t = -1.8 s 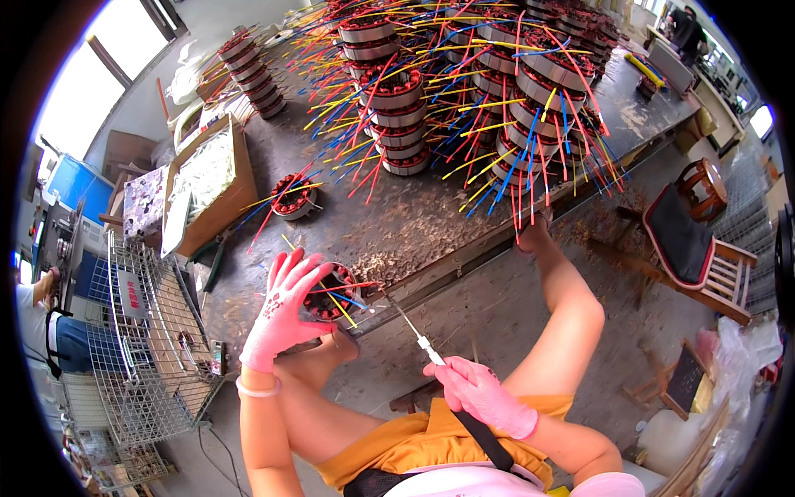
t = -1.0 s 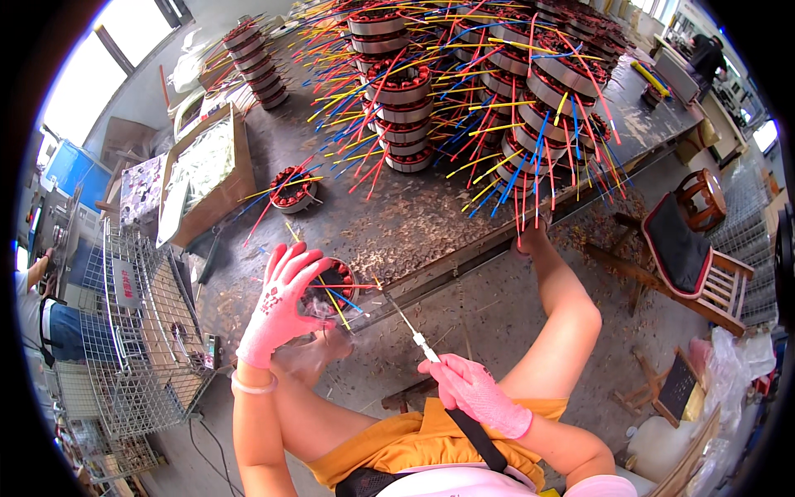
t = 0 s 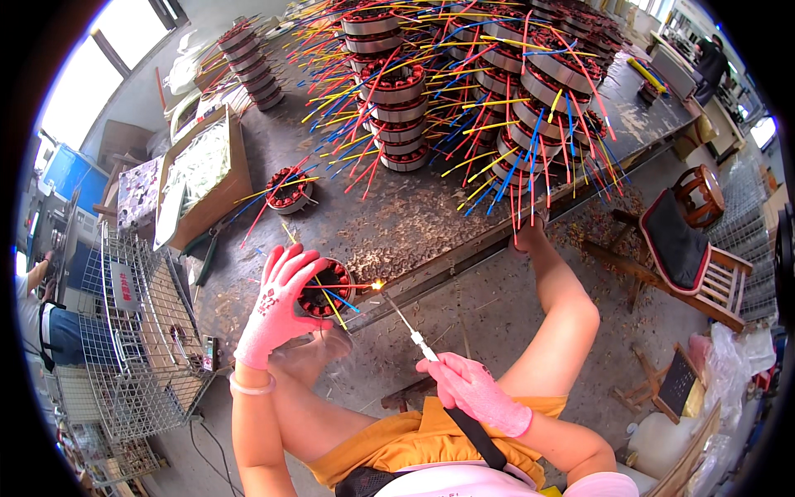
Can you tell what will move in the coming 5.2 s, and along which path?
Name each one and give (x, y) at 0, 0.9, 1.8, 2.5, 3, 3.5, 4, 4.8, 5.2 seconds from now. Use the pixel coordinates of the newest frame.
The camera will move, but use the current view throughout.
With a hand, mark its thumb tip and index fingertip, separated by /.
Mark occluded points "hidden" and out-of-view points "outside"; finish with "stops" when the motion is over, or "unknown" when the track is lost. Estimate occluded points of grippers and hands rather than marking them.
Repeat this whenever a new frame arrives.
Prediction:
gas torch with white handle: (425, 348) (424, 349) (424, 349) (422, 348) (424, 349) (432, 355) (432, 354) (467, 342) (468, 337)
motor stator with colored wires: (323, 288) (322, 288) hidden (323, 288) (324, 288) (318, 291) (324, 292) (264, 183) (277, 183)
right hand: (432, 364)/(418, 369) (430, 366)/(416, 371) (431, 366)/(418, 371) (428, 365)/(415, 370) (431, 365)/(419, 371) (441, 372)/(427, 379) (440, 371)/(425, 376) (475, 358)/(457, 361) (475, 352)/(457, 355)

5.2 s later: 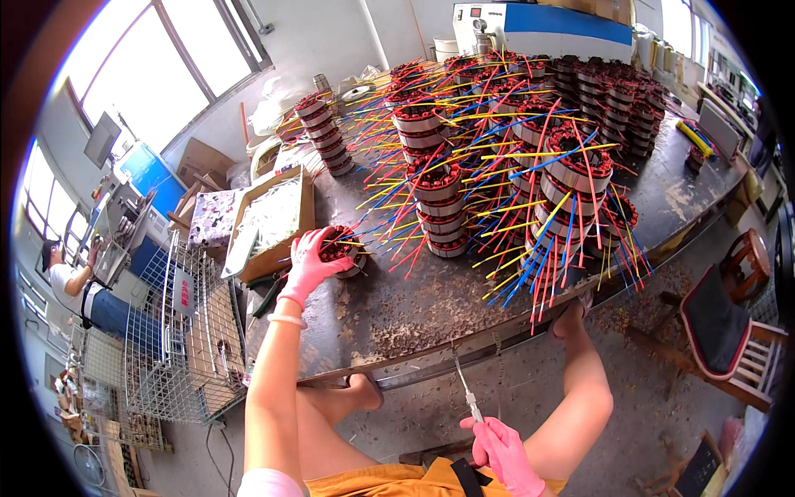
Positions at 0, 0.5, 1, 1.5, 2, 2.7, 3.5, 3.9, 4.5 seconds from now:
gas torch with white handle: (475, 410) (473, 411) (494, 406) (496, 410) (439, 420) (423, 420) stops
motor stator with colored wires: (435, 181) (435, 181) (435, 181) (392, 197) (346, 339) stops
left hand: (349, 264)/(330, 229) (343, 263)/(330, 232) (430, 188)/(403, 150) (410, 230)/(373, 168) (354, 368)/(344, 313) stops
right hand: (477, 425)/(462, 424) (475, 428)/(460, 427) (497, 424)/(481, 420) (497, 432)/(480, 424) (441, 439)/(433, 435) (426, 439)/(417, 435) stops

